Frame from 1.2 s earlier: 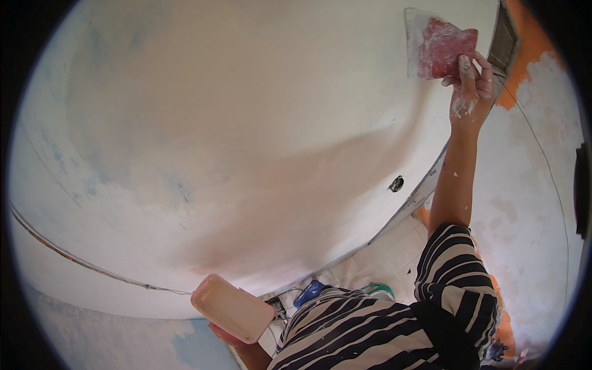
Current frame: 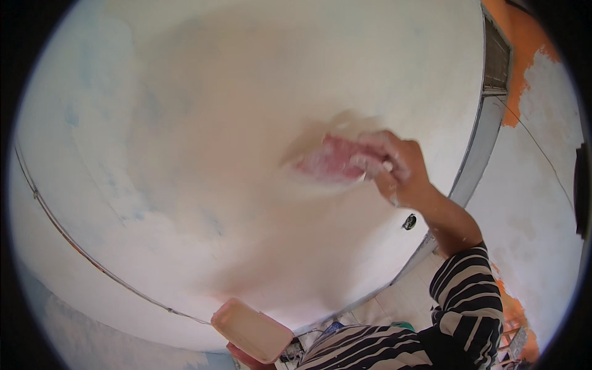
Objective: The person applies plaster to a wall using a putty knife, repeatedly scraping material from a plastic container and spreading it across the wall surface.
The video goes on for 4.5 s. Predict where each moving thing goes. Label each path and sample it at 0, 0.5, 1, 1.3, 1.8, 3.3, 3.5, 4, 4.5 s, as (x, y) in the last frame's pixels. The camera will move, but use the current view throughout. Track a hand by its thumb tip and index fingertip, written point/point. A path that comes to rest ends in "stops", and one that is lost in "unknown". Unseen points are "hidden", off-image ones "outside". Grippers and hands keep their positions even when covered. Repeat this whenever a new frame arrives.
red putty knife: (331, 161) (318, 144) (383, 30) (354, 17) (296, 284) (261, 323) (262, 315) (265, 323) (270, 324)
pink plastic plaster container: (252, 330) (253, 326) (259, 325) (260, 322) (260, 333) (262, 324) (262, 323) (265, 324) (279, 321)
left hand: (230, 342)/(244, 315) (230, 338)/(244, 314) (237, 334)/(252, 312) (236, 331)/(252, 310) (235, 339)/(249, 317) (230, 321)/(241, 310) (230, 321)/(244, 310) (245, 322)/(245, 307) (243, 317)/(257, 306)
right hand: (371, 149)/(365, 133) (361, 116)/(351, 98) (425, 36)/(422, 24) (389, 22)/(385, 10) (340, 262)/(345, 253) (279, 312)/(281, 307) (282, 302)/(287, 296) (284, 313)/(282, 309) (287, 315)/(284, 310)

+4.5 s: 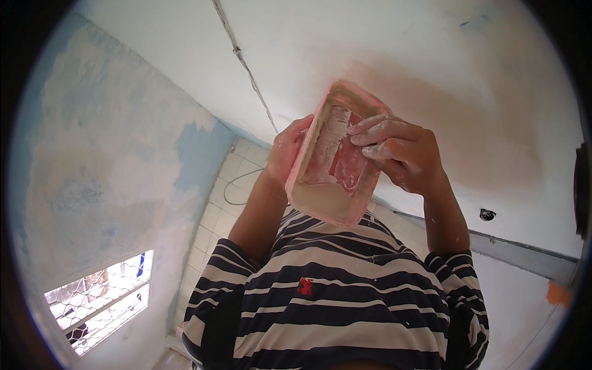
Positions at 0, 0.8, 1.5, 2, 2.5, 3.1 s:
red putty knife: (339, 151) (475, 146) hidden hidden hidden hidden
pink plastic plaster container: (337, 154) (338, 151) (346, 136) (333, 123) (328, 135) (338, 133)
left hand: (307, 115)/(331, 118) (312, 122)/(336, 124) (326, 110)/(347, 111) (319, 112)/(340, 112) (312, 118)/(335, 115) (302, 124)/(328, 118)
right hand: (365, 159)/(372, 153) (506, 174)/(518, 175) unknown

